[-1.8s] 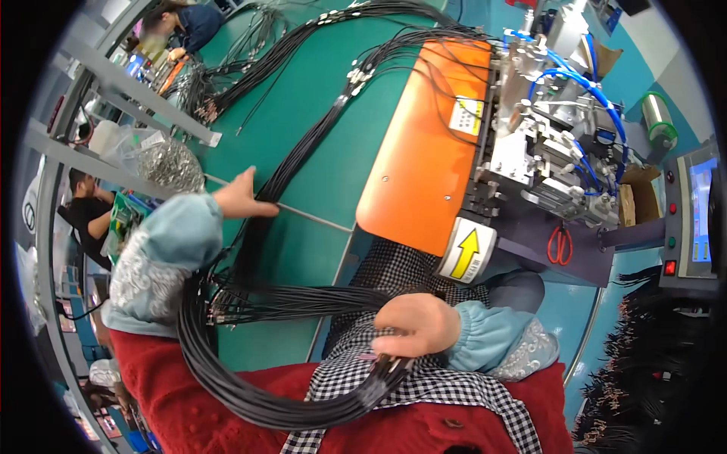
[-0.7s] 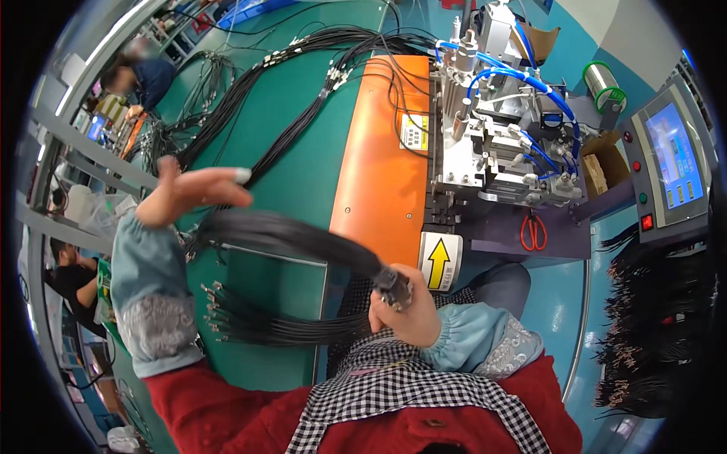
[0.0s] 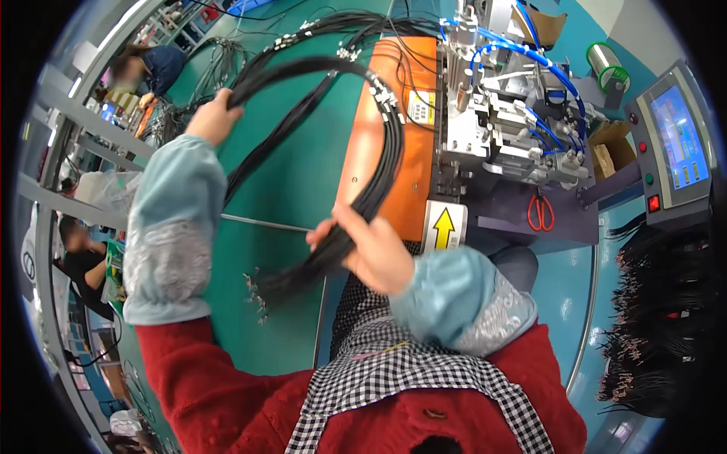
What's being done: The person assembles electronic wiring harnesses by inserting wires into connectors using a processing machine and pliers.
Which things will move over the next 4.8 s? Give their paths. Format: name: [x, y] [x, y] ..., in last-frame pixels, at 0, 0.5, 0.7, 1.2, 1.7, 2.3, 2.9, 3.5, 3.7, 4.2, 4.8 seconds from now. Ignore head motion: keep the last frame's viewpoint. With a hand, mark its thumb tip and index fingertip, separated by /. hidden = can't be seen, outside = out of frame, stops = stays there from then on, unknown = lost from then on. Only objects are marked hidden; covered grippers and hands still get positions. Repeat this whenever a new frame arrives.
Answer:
bundle of black cables with white labels: [382, 95] [372, 117] [369, 119] [367, 111] [346, 96] [334, 102] [307, 101] [299, 104] [303, 103] [312, 103] [301, 100]
left hand: [240, 114]/[226, 99] [376, 164]/[371, 178] [365, 170]/[364, 176] [352, 159]/[347, 155] [335, 137]/[329, 130] [256, 97]/[245, 93] [330, 115]/[344, 100] [359, 186]/[373, 172] [364, 188]/[377, 170] [381, 192]/[386, 163] [374, 188]/[380, 166]
right hand: [339, 199]/[328, 207] [332, 210]/[323, 217] [347, 201]/[333, 208] [380, 203]/[369, 207] [431, 270]/[428, 269] [459, 305]/[451, 302] [455, 272]/[453, 257] [443, 241]/[437, 222] [377, 165]/[382, 153] [368, 119]/[378, 124] [462, 258]/[458, 253]

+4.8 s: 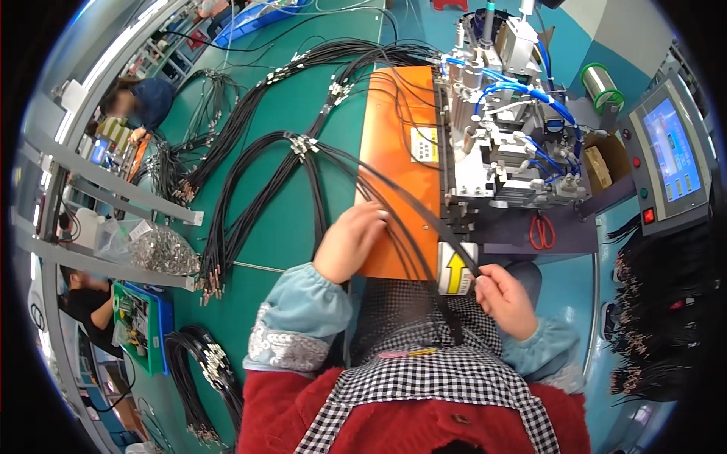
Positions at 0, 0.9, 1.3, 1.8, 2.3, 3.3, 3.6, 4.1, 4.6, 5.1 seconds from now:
single black cable with stripped wire ends: hidden hidden hidden hidden [454, 238] [458, 234] [460, 227] [451, 223] [455, 224] [458, 228]
left hand: [385, 233]/[389, 211] [450, 332]/[456, 320] [448, 252]/[449, 239] [449, 269]/[448, 263] [448, 245]/[442, 257] [458, 226]/[458, 232] [464, 229]/[464, 225] [451, 219]/[454, 216] [452, 230]/[455, 231] [454, 232]/[458, 232]
right hand: [474, 292]/[470, 286] [466, 291]/[455, 290] [475, 288]/[470, 279] [483, 278]/[477, 277] [472, 235]/[468, 231] [469, 242]/[468, 232] [467, 239]/[466, 229] [462, 230]/[457, 228] [467, 227]/[465, 226] [467, 237]/[465, 234]

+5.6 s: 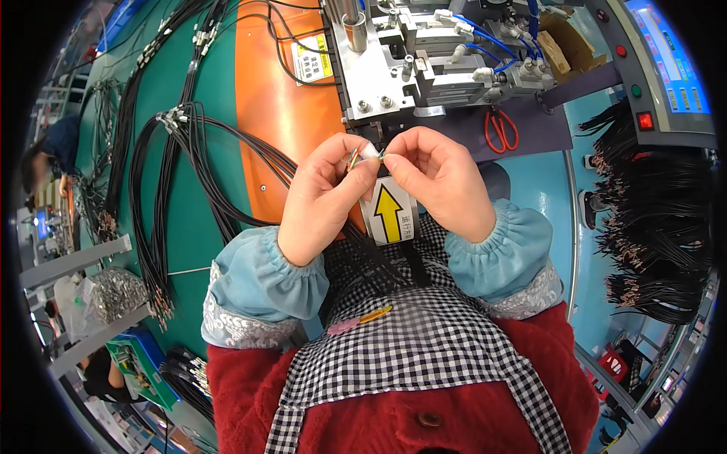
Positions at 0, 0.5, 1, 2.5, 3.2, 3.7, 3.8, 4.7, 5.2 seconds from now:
single black cable with stripped wire ends: [375, 157] [380, 160] [415, 164] [381, 145] [389, 143] [361, 176] [368, 169] [354, 149] [304, 148]
left hand: [371, 164]/[377, 151] [368, 161]/[373, 158] [390, 174]/[394, 170] [346, 181]/[376, 153] [357, 174]/[378, 146] [265, 303]/[285, 260] [330, 230]/[343, 188] [318, 181]/[334, 153] [318, 196]/[310, 188]
right hand: [392, 167]/[389, 161] [396, 167]/[394, 162] [410, 178]/[411, 184] [407, 159]/[405, 162] [404, 156]/[401, 165] [402, 153]/[401, 161] [402, 154]/[401, 162] [405, 153]/[402, 161] [409, 196]/[402, 184]

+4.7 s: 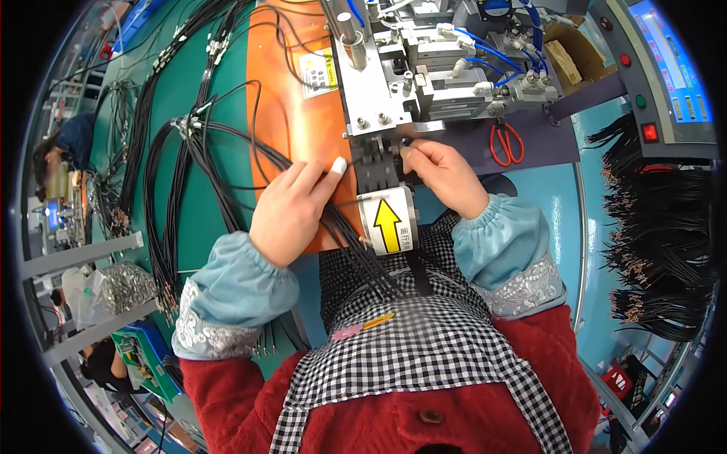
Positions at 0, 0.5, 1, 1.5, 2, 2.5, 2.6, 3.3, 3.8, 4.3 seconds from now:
single black cable with stripped wire ends: [352, 163] [302, 163] stops
single black cable with stripped wire ends: hidden [345, 221] [379, 192] [379, 160] [381, 160] [372, 156] [371, 158] [376, 163] [381, 168] [378, 173]
single black cable with stripped wire ends: hidden [344, 238] [376, 210] [353, 181] [357, 189] [337, 185] [339, 189] [337, 190] [353, 193] [360, 179]
left hand: [323, 190]/[339, 164] [323, 204]/[315, 196] [364, 200]/[363, 191] [373, 177]/[378, 159] [367, 183]/[378, 161] [365, 175]/[372, 161] [367, 175]/[372, 165] [369, 180]/[376, 166] [367, 187]/[376, 175] [375, 203]/[393, 180]
right hand: [408, 165]/[405, 173] [408, 208]/[402, 196] [402, 199]/[395, 183] [401, 168]/[402, 158] [399, 168]/[399, 162] [385, 177]/[383, 171] [391, 170]/[389, 164] [394, 174]/[387, 170] [397, 183]/[399, 184] [405, 181]/[405, 186]

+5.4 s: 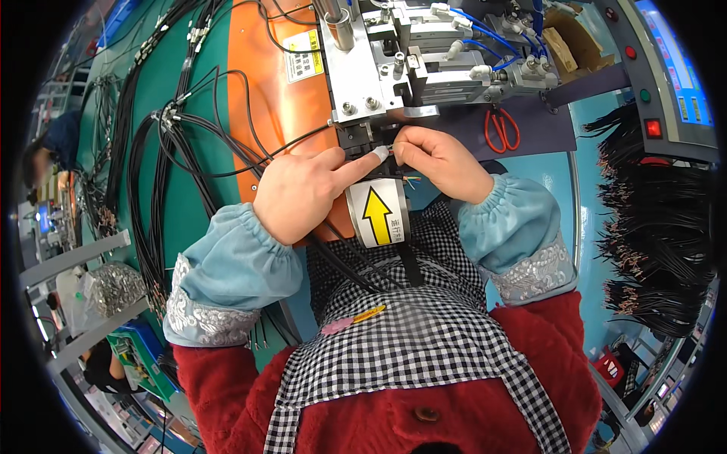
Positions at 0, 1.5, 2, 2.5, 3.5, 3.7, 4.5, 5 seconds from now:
single black cable with stripped wire ends: [381, 177] [382, 177] [381, 181] [382, 180] [380, 181] [379, 181] [381, 196] [346, 141]
left hand: [339, 177]/[369, 153] [340, 181]/[369, 151] [341, 180]/[368, 152] [341, 178]/[366, 153] [344, 177]/[369, 153] [343, 177]/[367, 153] [347, 178]/[369, 153] [367, 164]/[373, 159]
right hand: [400, 152]/[398, 160] [398, 151]/[395, 156] [398, 155]/[402, 151] [398, 153]/[400, 149] [406, 148]/[407, 148] [407, 155]/[410, 157] [406, 152]/[407, 150] [397, 157]/[399, 149]

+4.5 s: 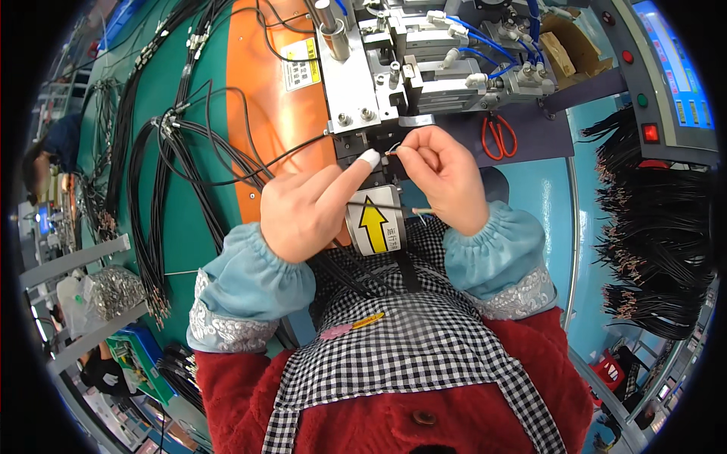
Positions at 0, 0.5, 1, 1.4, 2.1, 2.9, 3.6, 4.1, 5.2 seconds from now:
single black cable with stripped wire ends: [352, 162] [369, 166] [358, 164] [362, 166] [366, 168] [353, 164] [356, 163] [359, 160] [288, 155]
single black cable with stripped wire ends: [377, 205] [341, 152] [339, 161] [333, 157] [361, 186] [381, 207] [381, 207] [383, 201] [390, 184]
left hand: [344, 188]/[365, 163] [361, 175]/[368, 170] [361, 178]/[366, 163] [358, 179]/[365, 166] [364, 183]/[355, 161] [340, 190]/[364, 163] [341, 192]/[366, 167] [341, 187]/[364, 160] [361, 211]/[373, 185]
right hand: [401, 161]/[402, 160] [391, 168]/[393, 160] [374, 179]/[373, 170] [379, 175]/[372, 167] [397, 172]/[397, 177] [397, 164]/[394, 159] [396, 166]/[394, 170] [392, 161]/[390, 170] [441, 142]/[422, 143]

